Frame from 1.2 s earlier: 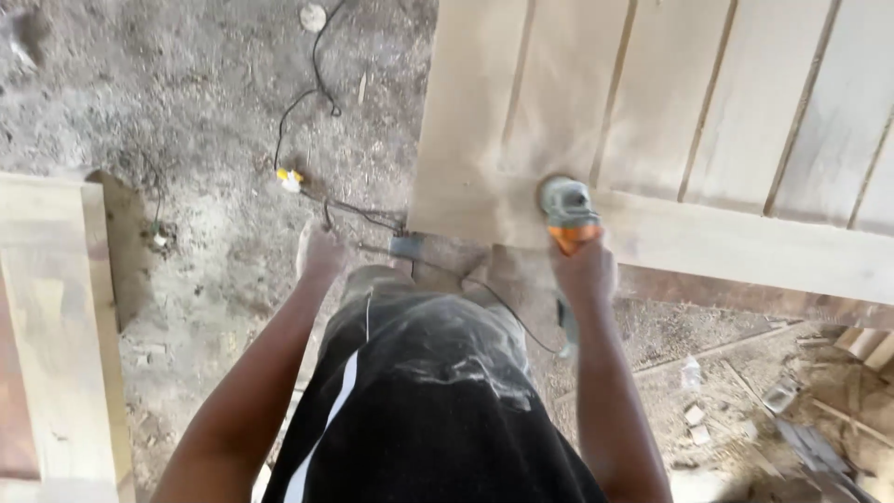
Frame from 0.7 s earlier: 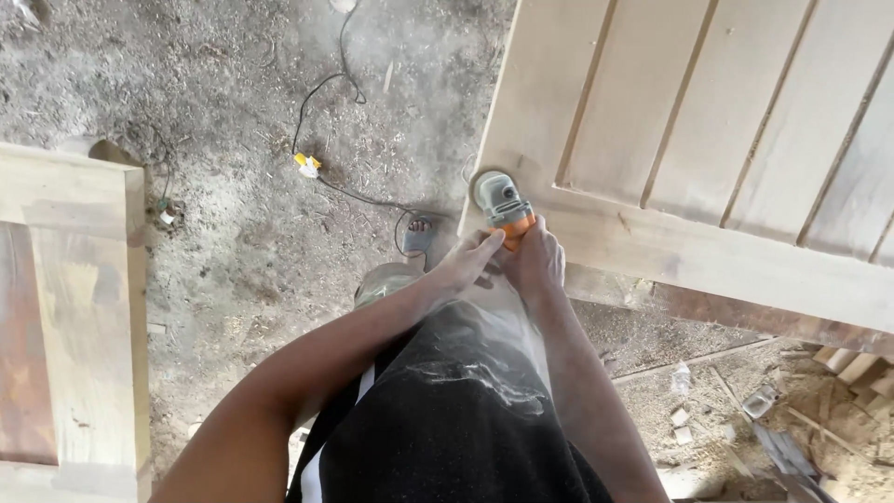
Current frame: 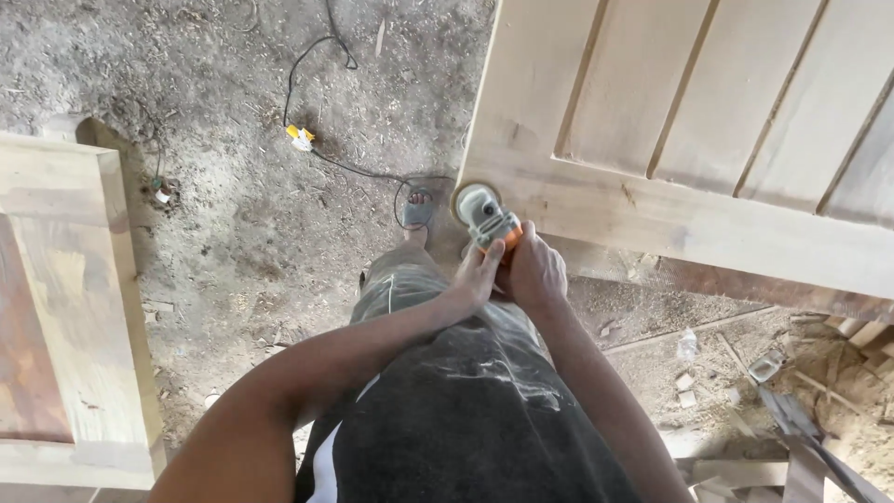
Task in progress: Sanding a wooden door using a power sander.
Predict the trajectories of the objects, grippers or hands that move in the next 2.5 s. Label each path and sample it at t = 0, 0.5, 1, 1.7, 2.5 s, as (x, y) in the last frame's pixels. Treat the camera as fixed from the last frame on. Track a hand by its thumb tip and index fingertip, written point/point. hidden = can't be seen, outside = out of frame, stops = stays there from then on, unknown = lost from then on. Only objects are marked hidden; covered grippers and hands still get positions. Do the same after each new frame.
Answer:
orange and grey power sander: (490, 224) (487, 228) (582, 255) (711, 289) (505, 219)
left hand: (500, 241)/(506, 240) (490, 249)/(487, 245) (584, 275)/(579, 268) (730, 306)/(712, 307) (505, 240)/(516, 238)
right hand: (491, 259)/(522, 240) (494, 257)/(519, 244) (579, 284)/(612, 277) (693, 308)/(712, 311) (511, 249)/(539, 237)

